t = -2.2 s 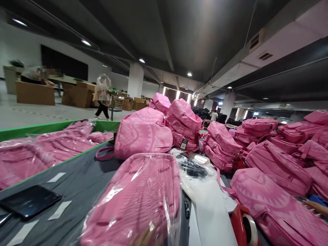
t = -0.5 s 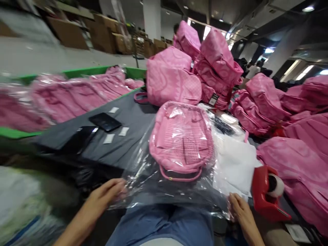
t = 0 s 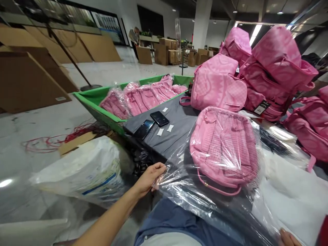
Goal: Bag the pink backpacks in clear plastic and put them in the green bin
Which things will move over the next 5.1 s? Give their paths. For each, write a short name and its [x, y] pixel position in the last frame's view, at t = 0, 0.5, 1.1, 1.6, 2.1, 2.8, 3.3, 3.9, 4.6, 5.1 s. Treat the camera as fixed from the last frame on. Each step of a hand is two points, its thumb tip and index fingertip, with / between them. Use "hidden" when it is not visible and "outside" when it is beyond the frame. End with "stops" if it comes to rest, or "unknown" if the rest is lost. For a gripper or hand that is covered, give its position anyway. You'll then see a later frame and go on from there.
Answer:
left hand: [167, 167]/[165, 172] [160, 179]/[167, 179] [181, 157]/[182, 148] [213, 177]/[208, 176] [216, 172]/[209, 172] [218, 172]/[209, 172] [223, 174]/[210, 172] [217, 170]/[212, 170] [205, 170]/[204, 165] [197, 158]/[195, 161]

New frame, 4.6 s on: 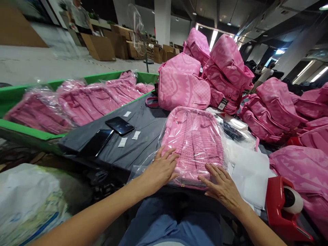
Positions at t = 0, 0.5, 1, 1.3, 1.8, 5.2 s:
pink backpack in clear plastic bag: [193, 146] [192, 145] [189, 144] [187, 144] [189, 146] hidden
left hand: [178, 172]/[177, 168] [168, 162]/[168, 165] unknown
right hand: [205, 189]/[199, 176] [253, 191]/[249, 179] [310, 223]/[298, 224] [307, 221]/[305, 227] [240, 207]/[240, 218] unknown

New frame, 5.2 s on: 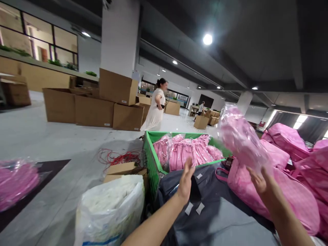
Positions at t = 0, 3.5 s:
pink patterned backpack: [274, 195] outside

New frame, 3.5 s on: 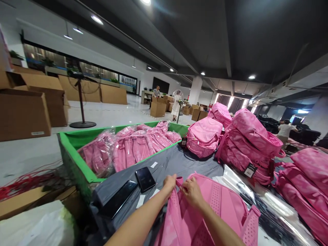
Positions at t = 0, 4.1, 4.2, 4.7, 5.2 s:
pink patterned backpack: [208, 215] outside outside outside outside
left hand: [176, 173]/[175, 179] [197, 170]/[196, 175] [199, 171]/[199, 176] [201, 209]/[200, 204] [216, 208]/[210, 191]
right hand: [182, 188]/[182, 193] [222, 192]/[221, 184] [224, 192]/[222, 186] [222, 224]/[223, 217] [215, 196]/[221, 196]

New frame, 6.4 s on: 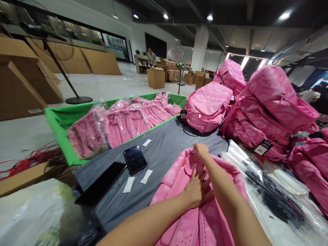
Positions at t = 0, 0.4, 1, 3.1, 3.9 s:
pink patterned backpack: [197, 205] [200, 219] [200, 210] [199, 196] [196, 209]
left hand: [214, 190]/[215, 175] [211, 174]/[209, 166] outside [208, 195]/[213, 184] [210, 194]/[215, 182]
right hand: [192, 153]/[194, 150] [197, 196]/[193, 185] [198, 208]/[197, 211] [221, 207]/[224, 192] [261, 193]/[260, 195]

